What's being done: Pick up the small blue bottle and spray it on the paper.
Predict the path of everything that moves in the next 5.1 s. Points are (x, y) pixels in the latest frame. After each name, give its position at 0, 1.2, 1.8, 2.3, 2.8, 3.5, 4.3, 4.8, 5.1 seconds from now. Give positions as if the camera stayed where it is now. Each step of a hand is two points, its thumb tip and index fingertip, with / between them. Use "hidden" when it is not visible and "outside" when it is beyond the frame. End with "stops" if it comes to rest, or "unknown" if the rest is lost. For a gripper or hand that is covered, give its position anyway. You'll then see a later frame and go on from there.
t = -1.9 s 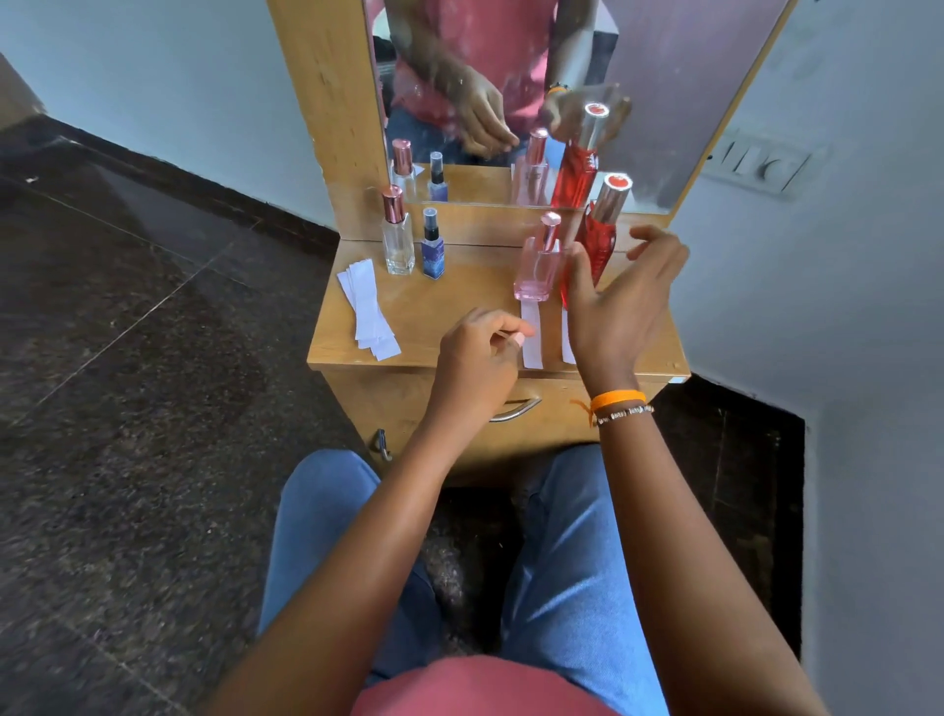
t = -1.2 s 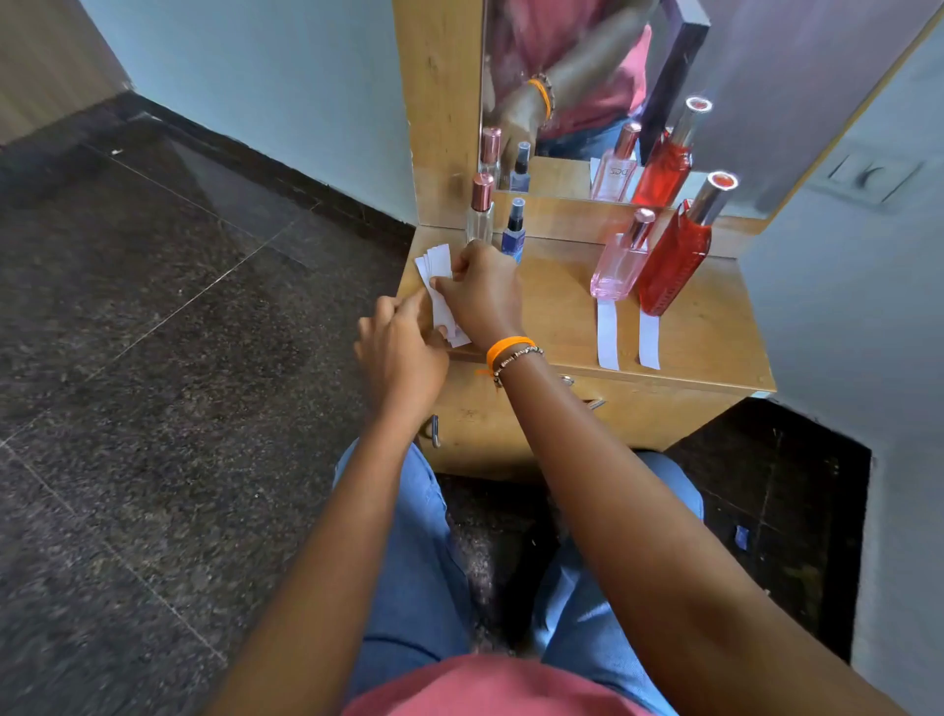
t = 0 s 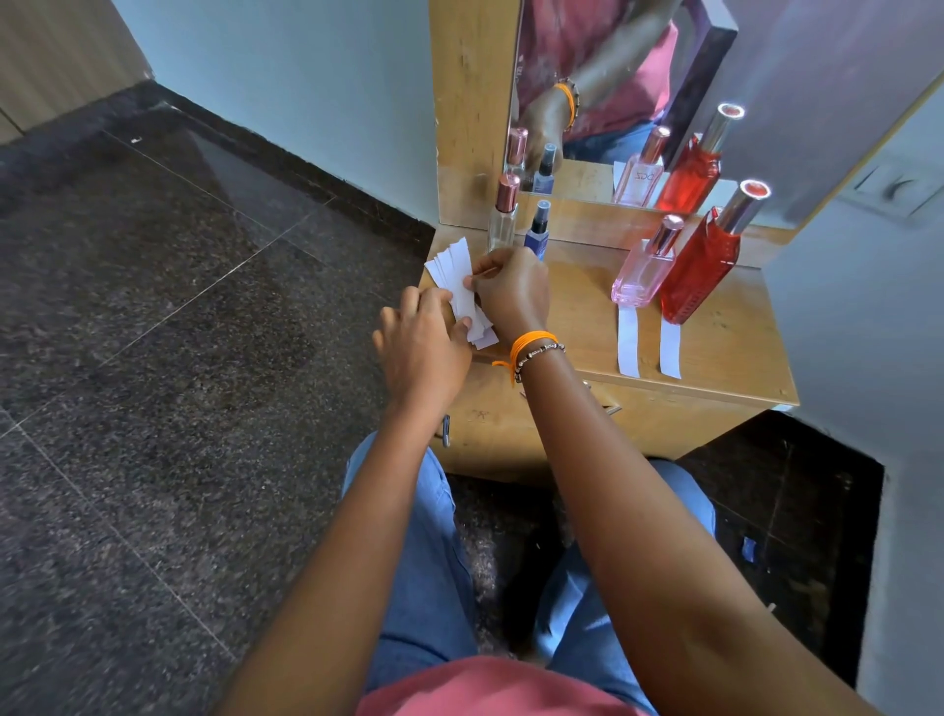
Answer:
small blue spray bottle: (537, 235) (537, 235) (537, 235) (537, 237) (593, 265) (559, 298) (553, 302) (537, 306) (545, 310)
small clear plastic cap: (543, 208) (543, 208) (543, 208) (543, 209) (614, 234) (576, 254) (571, 264) (593, 319) hidden
white paper strip: (466, 276) (546, 312) (528, 311) (522, 305) (550, 319) (567, 341) stops
left hand: (462, 317)/(444, 289) (467, 307)/(461, 277) (514, 288)/(505, 261) (510, 294)/(507, 284) (542, 307)/(543, 285) (570, 281)/(585, 279) (545, 267)/(571, 299) (550, 284)/(574, 275) (547, 286)/(565, 263)
right hand: (473, 277)/(473, 274) (544, 298)/(543, 300) (519, 301)/(536, 286) (533, 253)/(546, 223) (587, 277)/(609, 238) (552, 306)/(588, 262) (563, 255)/(557, 267) (601, 322)/(589, 313) (598, 325)/(598, 286)

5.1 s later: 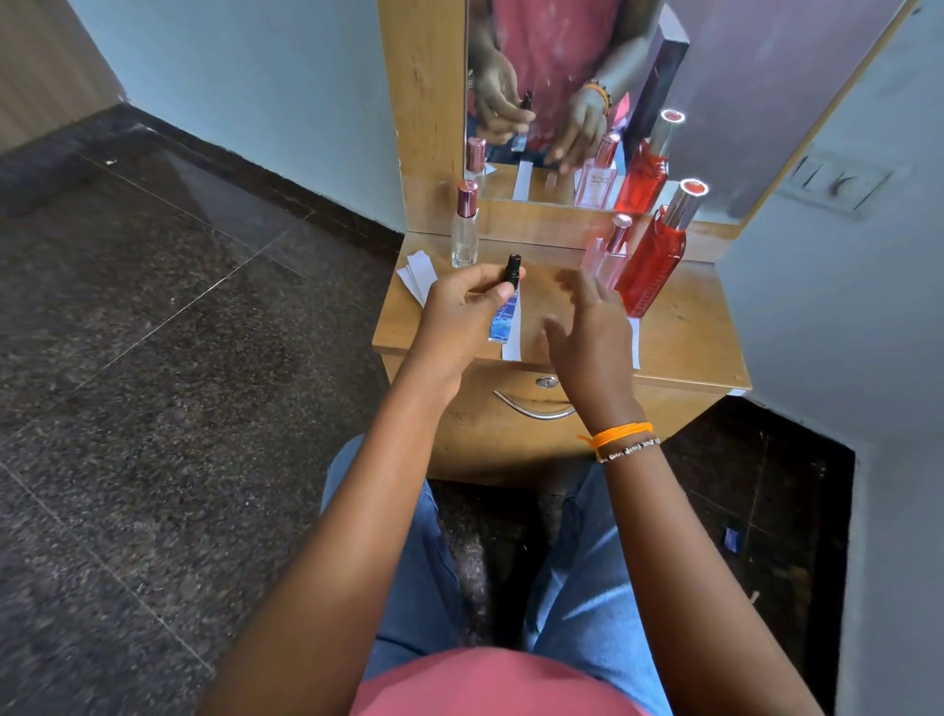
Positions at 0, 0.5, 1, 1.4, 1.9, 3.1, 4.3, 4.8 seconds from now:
small blue spray bottle: (504, 307) (559, 294) (569, 295) (575, 304) (581, 314) (565, 327) (609, 313) (606, 315)
white paper strip: (513, 334) (513, 334) (531, 316) (526, 307) (529, 328) (543, 361) (545, 315) (550, 328)
left hand: (506, 285)/(522, 263) (511, 273)/(506, 254) (510, 282)/(506, 264) (511, 277)/(506, 269) (519, 284)/(508, 267) (535, 316)/(536, 291) (534, 291)/(532, 278) (568, 296)/(572, 298)
right hand: (558, 321)/(557, 284) (548, 316)/(556, 281) (558, 316)/(561, 280) (573, 288)/(561, 238) (577, 288)/(545, 257) (563, 303)/(546, 301) (585, 307)/(610, 269) (568, 304)/(607, 268)

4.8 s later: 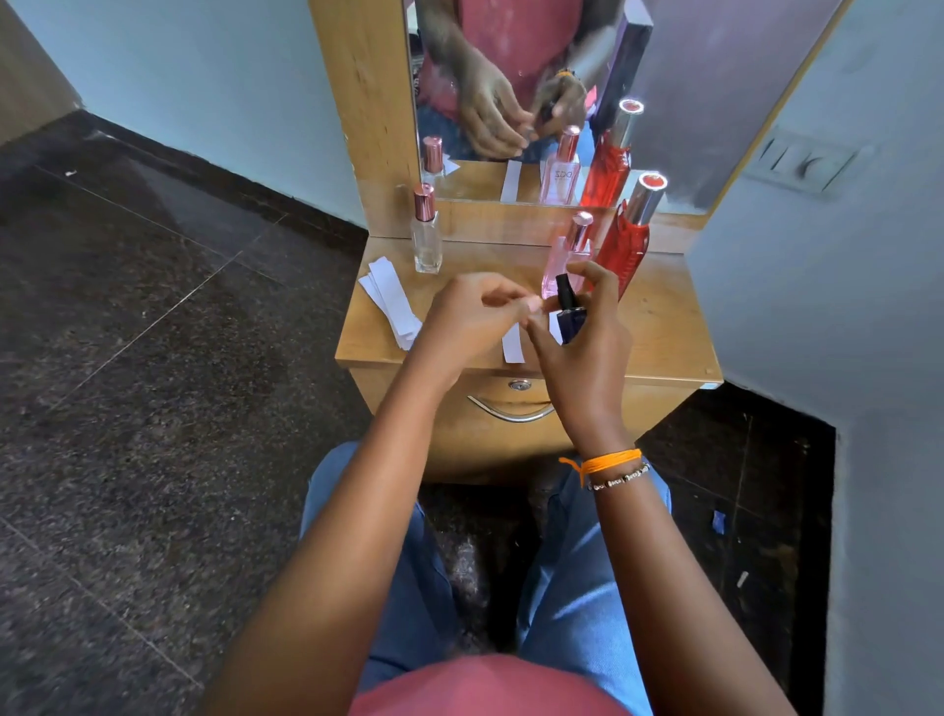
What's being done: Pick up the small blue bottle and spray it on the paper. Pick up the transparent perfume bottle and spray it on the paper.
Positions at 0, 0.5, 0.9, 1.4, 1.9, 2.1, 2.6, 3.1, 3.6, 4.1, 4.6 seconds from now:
small blue spray bottle: (571, 316) (549, 337) (535, 340) (538, 342) (531, 304) (511, 272) (501, 278) (501, 279) (494, 271) stops
small clear plastic cap: (533, 307) (497, 292) (516, 298) (522, 299) (524, 256) (529, 232) hidden hidden hidden (506, 239) (506, 239)
white paper strip: (512, 341) (512, 341) (512, 341) (512, 341) (512, 341) (512, 341) (502, 321) (508, 327) stops
stack of white paper strips: (392, 303) (392, 303) (392, 303) (392, 303) (392, 303) (392, 303) (392, 303) (392, 303) (392, 303) (373, 303) (382, 314)
left hand: (532, 298)/(537, 300) (496, 273)/(502, 294) (520, 283)/(525, 307) (524, 281)/(528, 313) (483, 317)/(492, 314) (506, 338)/(506, 314) (514, 339)/(507, 318) (506, 341)/(505, 306) (455, 321)/(481, 320) (390, 333)/(384, 301) (404, 328)/(382, 294)
right hand: (532, 307)/(569, 268) (505, 322)/(555, 275) (507, 325)/(530, 278) (501, 323)/(514, 295) (530, 287)/(511, 248) (522, 266)/(522, 198) (535, 260)/(512, 217) (532, 257)/(512, 210) (508, 248)/(501, 203) (398, 302)/(409, 289) (401, 298)/(414, 301)

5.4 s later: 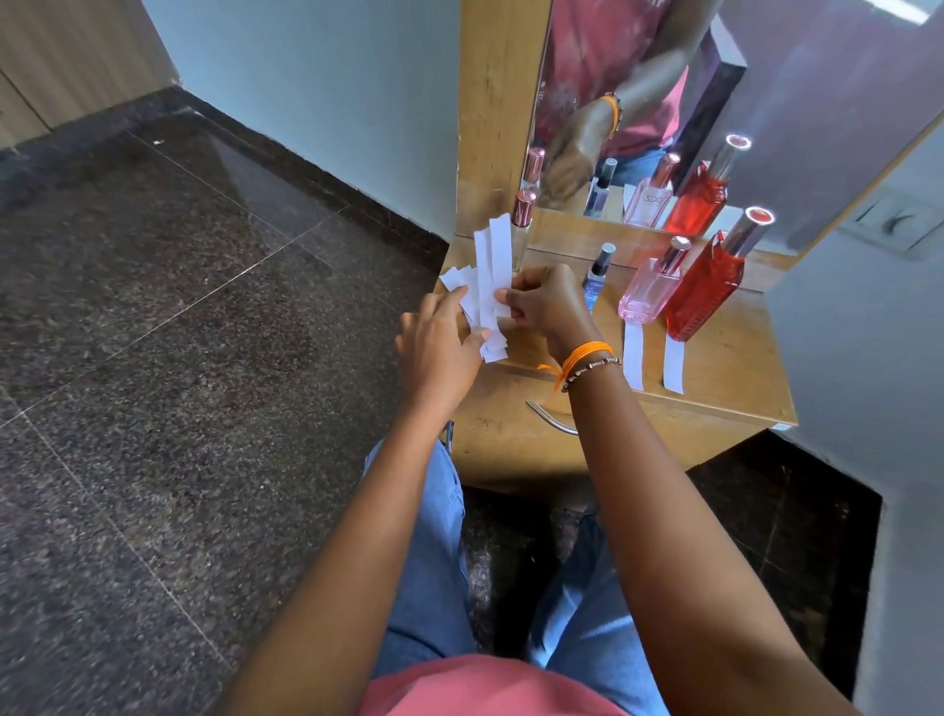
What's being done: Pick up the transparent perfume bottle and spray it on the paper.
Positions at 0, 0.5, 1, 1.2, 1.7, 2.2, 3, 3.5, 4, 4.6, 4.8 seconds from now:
transparent perfume bottle: (518, 247) (518, 247) (518, 247) (513, 248) (532, 234) (542, 284) (558, 303) (604, 312) (602, 319) (619, 323) (598, 326)
rose-gold perfume cap: (524, 208) (524, 208) (524, 208) (523, 209) (543, 193) (625, 238) (590, 302) (572, 335) stops
white paper strip: (501, 266) (495, 267) (539, 310) (541, 324) (550, 336) (550, 336) (550, 336) (545, 331) (545, 314) (576, 350) (589, 355)
stack of white paper strips: (475, 310) (479, 312) (467, 288) stops
left hand: (485, 327)/(461, 283) (482, 322)/(466, 276) (489, 274)/(497, 259) (513, 262)/(501, 228) (548, 224)/(539, 206) (567, 276)/(550, 249) (574, 296)/(570, 276) (535, 292)/(526, 277) (537, 276)/(531, 265) (561, 303)/(550, 264) (553, 305)/(551, 289)
right hand: (496, 295)/(499, 300) (497, 298)/(500, 309) (535, 337)/(548, 317) (542, 333)/(566, 304) (571, 247)/(581, 229) (616, 248)/(625, 220) (551, 331)/(574, 275) (591, 330)/(633, 276) (600, 336)/(633, 253) (599, 327)/(627, 257) (578, 345)/(586, 276)

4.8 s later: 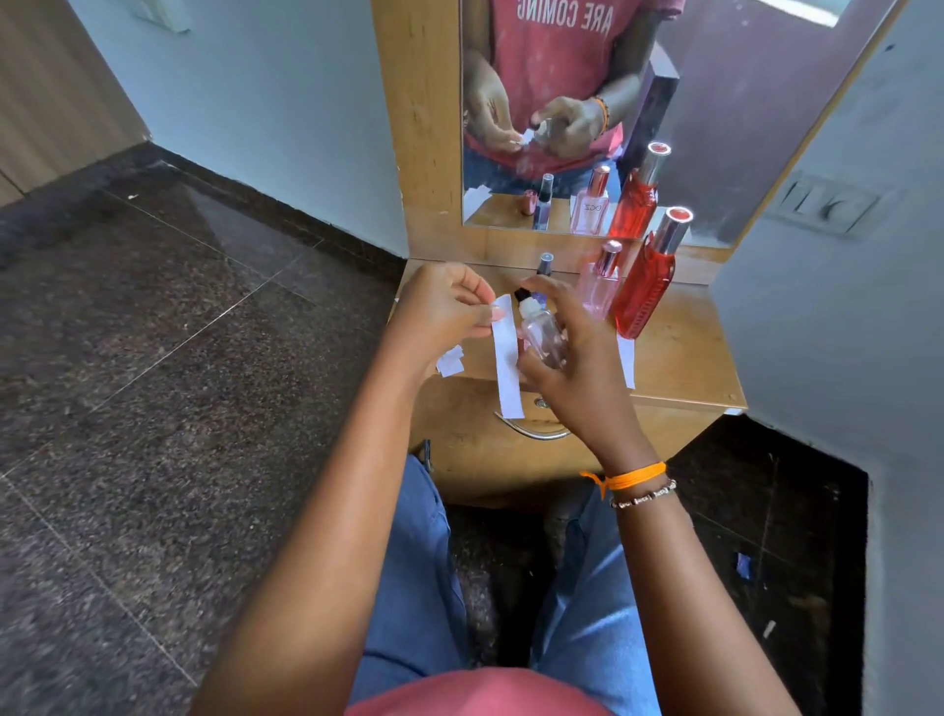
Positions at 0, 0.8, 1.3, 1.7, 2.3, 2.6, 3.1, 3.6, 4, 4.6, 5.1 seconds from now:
transparent perfume bottle: (541, 331) (534, 340) (538, 340) (564, 325) (570, 320) (568, 321) (568, 326) (556, 340) (531, 354) (558, 362) (551, 352)
rose-gold perfume cap: (520, 342) (520, 342) (520, 342) (520, 342) (547, 328) (544, 330) (544, 335) (533, 350) (512, 313) (571, 300) (572, 306)
white paper strip: (507, 357) (499, 373) (501, 378) (478, 366) (493, 327) stops
left hand: (497, 315)/(492, 300) (488, 331)/(506, 309) (492, 333)/(510, 310) (470, 328)/(486, 307) (492, 316)/(503, 295) (492, 316)/(501, 286) (487, 301)/(502, 273) (530, 344)/(542, 340) (518, 286)/(526, 303) (526, 326)/(545, 313) (558, 368)/(562, 327)
right hand: (522, 351)/(521, 285) (519, 359)/(517, 290) (524, 358)/(524, 290) (522, 333)/(556, 315) (541, 330)/(564, 304) (540, 332)/(559, 312) (534, 336)/(559, 320) (510, 359)/(545, 329) (481, 367)/(540, 310) (567, 307)/(568, 271) (540, 311)/(585, 286)

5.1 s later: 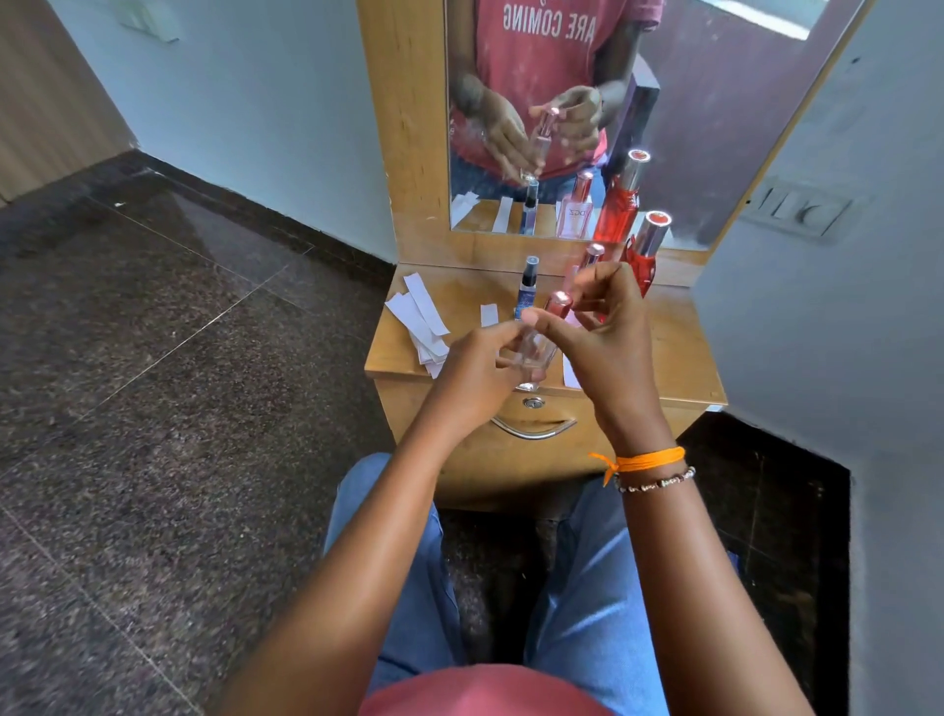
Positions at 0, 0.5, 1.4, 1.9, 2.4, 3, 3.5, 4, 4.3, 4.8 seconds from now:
transparent perfume bottle: (537, 353) (518, 349) (488, 293) stops
rose-gold perfume cap: (556, 307) (540, 308) (493, 260) stops
white paper strip: (488, 316) (488, 316) (488, 333) (489, 335) (492, 352) stops
left hand: (544, 368)/(547, 328) (530, 361)/(535, 335) (491, 359)/(502, 356) (488, 358)/(498, 351) (412, 338)/(417, 323) (404, 340)/(414, 332) (400, 341)/(414, 332) (401, 336)/(400, 316) (495, 318)/(469, 272) (495, 308)/(492, 288)
right hand: (525, 312)/(568, 288) (513, 346)/(518, 266) (499, 270)/(478, 232) (504, 268)/(482, 234) (467, 261)/(448, 251) (442, 317)/(438, 299) (423, 326)/(429, 314) (456, 337)/(450, 323) (533, 342)/(528, 327) (522, 357)/(514, 337)

